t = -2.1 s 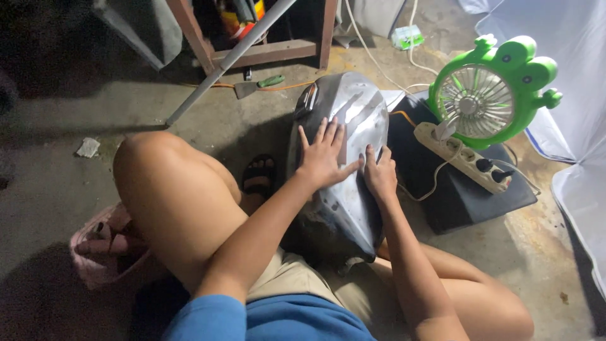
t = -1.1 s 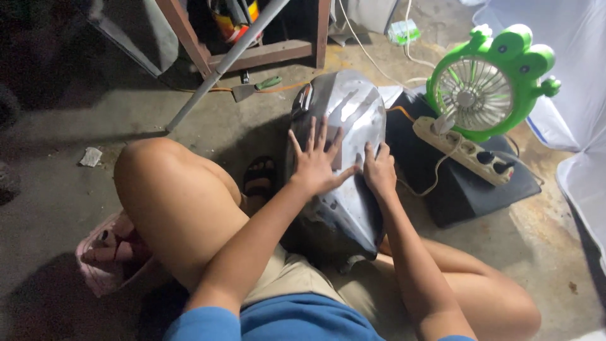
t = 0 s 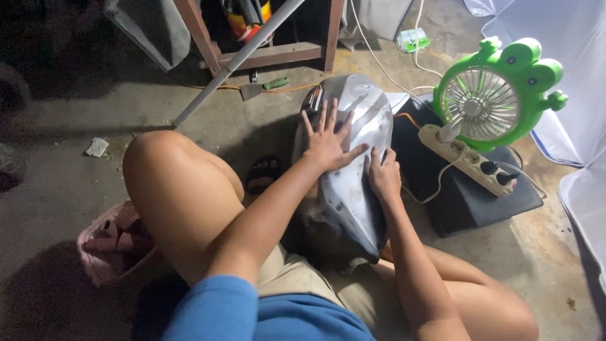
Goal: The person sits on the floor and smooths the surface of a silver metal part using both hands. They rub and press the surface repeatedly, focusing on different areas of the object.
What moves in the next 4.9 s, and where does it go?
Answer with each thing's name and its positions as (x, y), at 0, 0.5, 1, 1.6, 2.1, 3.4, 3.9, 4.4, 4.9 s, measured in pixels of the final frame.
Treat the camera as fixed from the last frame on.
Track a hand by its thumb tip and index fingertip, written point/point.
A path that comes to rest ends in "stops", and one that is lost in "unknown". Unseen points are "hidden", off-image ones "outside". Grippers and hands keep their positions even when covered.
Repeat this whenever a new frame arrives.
brown sandpaper piece: (338, 132) (343, 127) (345, 140) (344, 150) (347, 152) (346, 130) (349, 129) (350, 136) (345, 156)
left hand: (367, 147)/(351, 114) (373, 140)/(356, 110) (371, 160)/(351, 124) (369, 172)/(348, 132) (371, 173)/(352, 134) (369, 140)/(350, 110) (371, 141)/(351, 108) (372, 150)/(352, 118) (367, 171)/(349, 137)

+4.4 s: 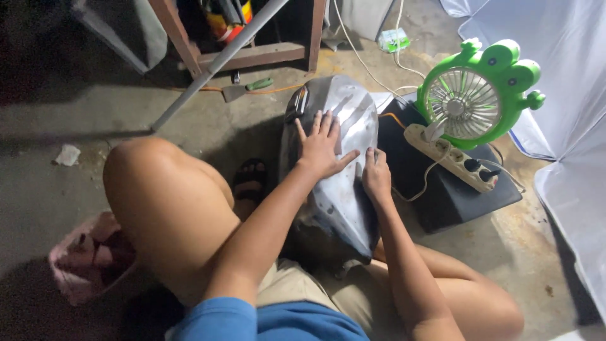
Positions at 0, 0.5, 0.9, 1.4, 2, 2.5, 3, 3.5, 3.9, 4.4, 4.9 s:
silver metal fuel tank: (334, 172) (336, 167) (334, 167) (336, 165) (335, 163) (338, 162) (337, 160) (337, 167) stops
brown sandpaper piece: (335, 139) (331, 160) (334, 156) (330, 166) (327, 168) (333, 162) (336, 165) (333, 146) (332, 164) (333, 150) (331, 144)
left hand: (358, 153)/(337, 122) (354, 175)/(334, 140) (358, 173)/(336, 138) (353, 181)/(333, 146) (351, 183)/(330, 147) (356, 178)/(337, 142) (357, 180)/(340, 145) (353, 162)/(334, 129) (355, 179)/(339, 144) (353, 162)/(335, 130) (355, 157)/(335, 124)

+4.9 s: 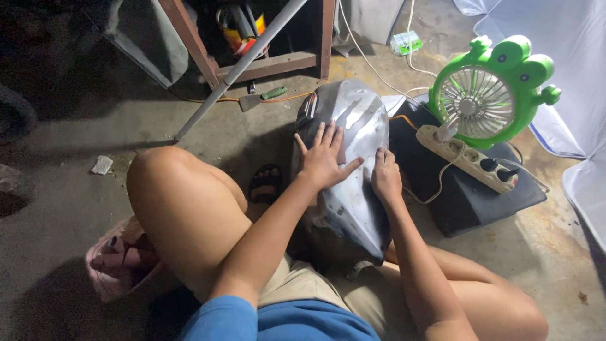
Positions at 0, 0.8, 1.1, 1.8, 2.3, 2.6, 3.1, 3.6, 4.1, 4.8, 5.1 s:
brown sandpaper piece: (337, 150) (340, 164) (341, 165) (343, 151) (344, 149) (344, 146) (348, 142) (349, 151) (344, 160) (340, 165) (342, 159)
left hand: (361, 162)/(341, 130) (363, 176)/(345, 144) (365, 182)/(346, 146) (365, 162)/(346, 132) (366, 160)/(347, 129) (366, 157)/(348, 127) (369, 152)/(350, 125) (372, 163)/(353, 130) (367, 175)/(350, 141) (362, 178)/(346, 145) (365, 175)/(346, 140)

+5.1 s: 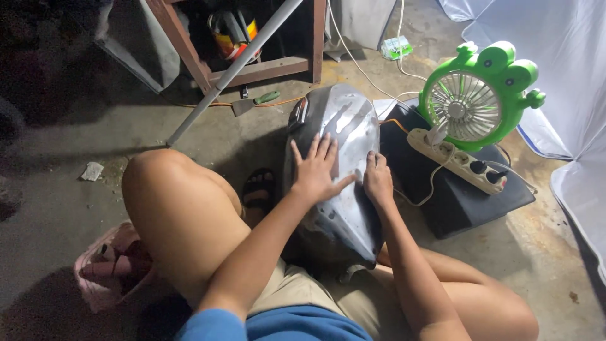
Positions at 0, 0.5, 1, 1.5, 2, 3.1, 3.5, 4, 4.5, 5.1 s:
left hand: (355, 177)/(335, 143) (353, 178)/(333, 144) (352, 179)/(332, 146) (352, 178)/(332, 146) (353, 172)/(333, 142) (350, 170)/(329, 140) (351, 162)/(330, 133) (350, 168)/(329, 137) stops

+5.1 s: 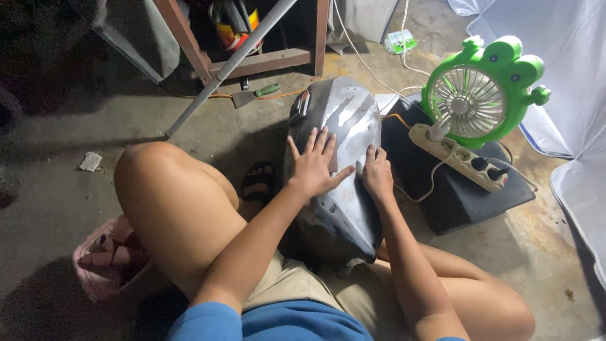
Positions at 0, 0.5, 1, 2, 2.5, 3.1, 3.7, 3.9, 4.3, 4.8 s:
brown sandpaper piece: (331, 156) (330, 147) (332, 149) (322, 157) (296, 126) (345, 147) (395, 128) (388, 140) (328, 153) (328, 134)
left hand: (353, 169)/(333, 137) (352, 161)/(332, 130) (354, 160)/(333, 131) (337, 167)/(329, 139) (273, 116)/(285, 118) (349, 162)/(348, 130) (328, 137)/(313, 109) (319, 139)/(305, 121) (303, 131)/(302, 128) (305, 134)/(307, 132)
right hand: (372, 145)/(376, 149) (372, 147)/(375, 151) (373, 152)/(376, 155) (381, 146)/(381, 147) (383, 145)/(383, 148) (388, 136)/(388, 128) (408, 137)/(407, 144) (406, 143)/(410, 145) (327, 171)/(326, 170) (320, 127)/(333, 125)

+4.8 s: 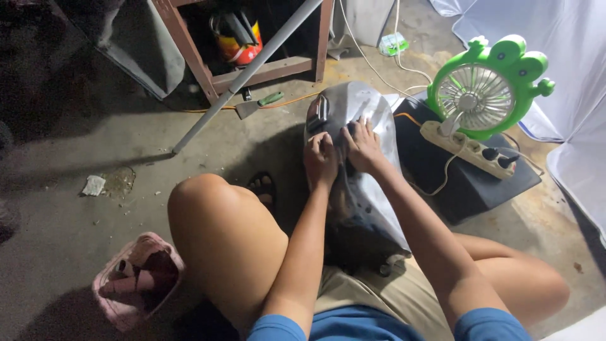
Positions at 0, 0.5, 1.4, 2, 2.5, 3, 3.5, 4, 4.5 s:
left hand: (327, 137)/(327, 135) (326, 140)/(327, 133) (328, 146)/(331, 139) (330, 146)/(328, 138) stops
right hand: (342, 129)/(351, 126) (339, 159)/(331, 136) (334, 167)/(330, 143) (336, 136)/(336, 118) (339, 140)/(336, 119) (338, 138)/(335, 119) (342, 139)/(337, 122) (338, 147)/(334, 130) (331, 157)/(337, 132)

